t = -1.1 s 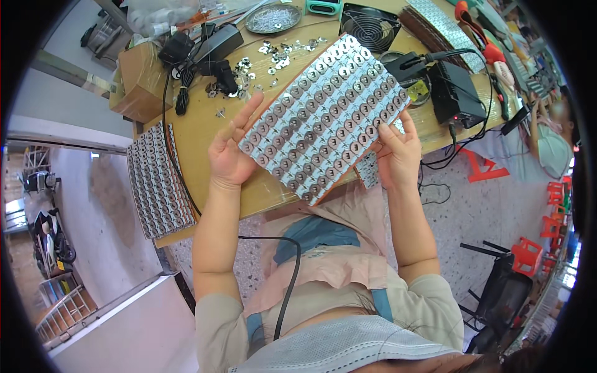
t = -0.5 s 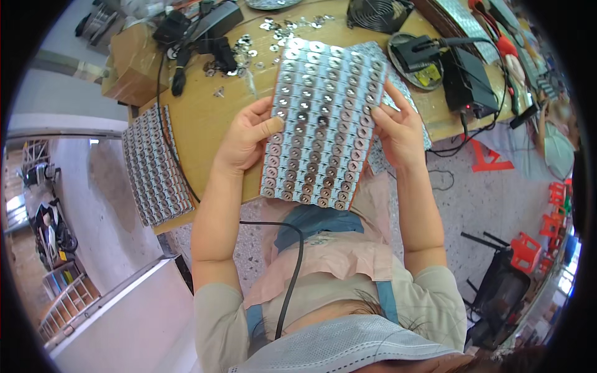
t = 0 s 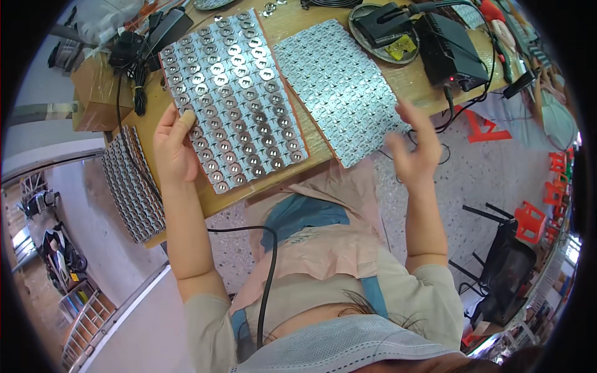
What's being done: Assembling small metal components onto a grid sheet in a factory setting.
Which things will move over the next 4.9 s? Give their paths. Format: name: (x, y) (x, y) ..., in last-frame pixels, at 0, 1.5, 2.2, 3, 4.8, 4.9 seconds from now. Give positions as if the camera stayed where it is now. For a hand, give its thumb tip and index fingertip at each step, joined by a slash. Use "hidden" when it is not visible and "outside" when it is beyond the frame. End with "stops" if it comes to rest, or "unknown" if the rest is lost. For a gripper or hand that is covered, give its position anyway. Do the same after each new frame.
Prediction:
grid sheet with round metal discs: (233, 101) (263, 133) (253, 125) stops
grid sheet with round metal discs: (341, 91) (361, 68) (330, 105) (327, 144) (325, 123) (304, 122)
left hand: (189, 115)/(191, 98) (223, 146)/(219, 129) (264, 147)/(271, 121) (271, 192)/(279, 166) (280, 179)/(283, 163) (267, 177)/(271, 163)
right hand: (398, 124)/(404, 100) (430, 126)/(423, 111) (435, 38)/(378, 33) (370, 177)/(369, 142) (368, 158)/(361, 127) (356, 154)/(349, 121)

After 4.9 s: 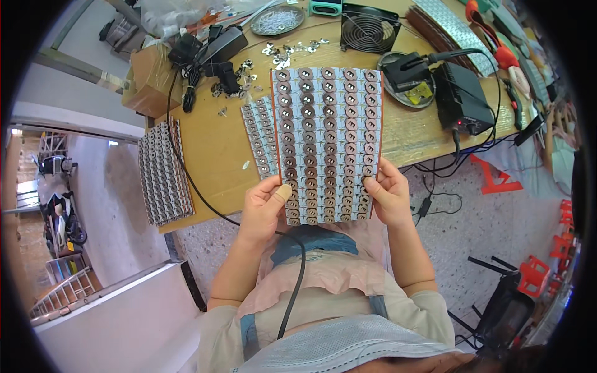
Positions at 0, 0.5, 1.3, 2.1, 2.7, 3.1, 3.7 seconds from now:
grid sheet with round metal discs: (327, 145) (298, 131) (300, 129) (300, 133) (307, 141) (361, 129) (394, 114)
left hand: (288, 189)/(294, 178) (263, 174)/(271, 163) (269, 175)/(275, 165) (267, 170)/(273, 160) (267, 170)/(275, 159) (300, 188)/(291, 157) (291, 198)/(302, 167)
right hand: (367, 180)/(364, 153) (340, 160)/(339, 134) (349, 161)/(344, 132) (348, 153)/(343, 128) (360, 146)/(345, 128) (416, 129)/(408, 110) (425, 130)/(420, 106)

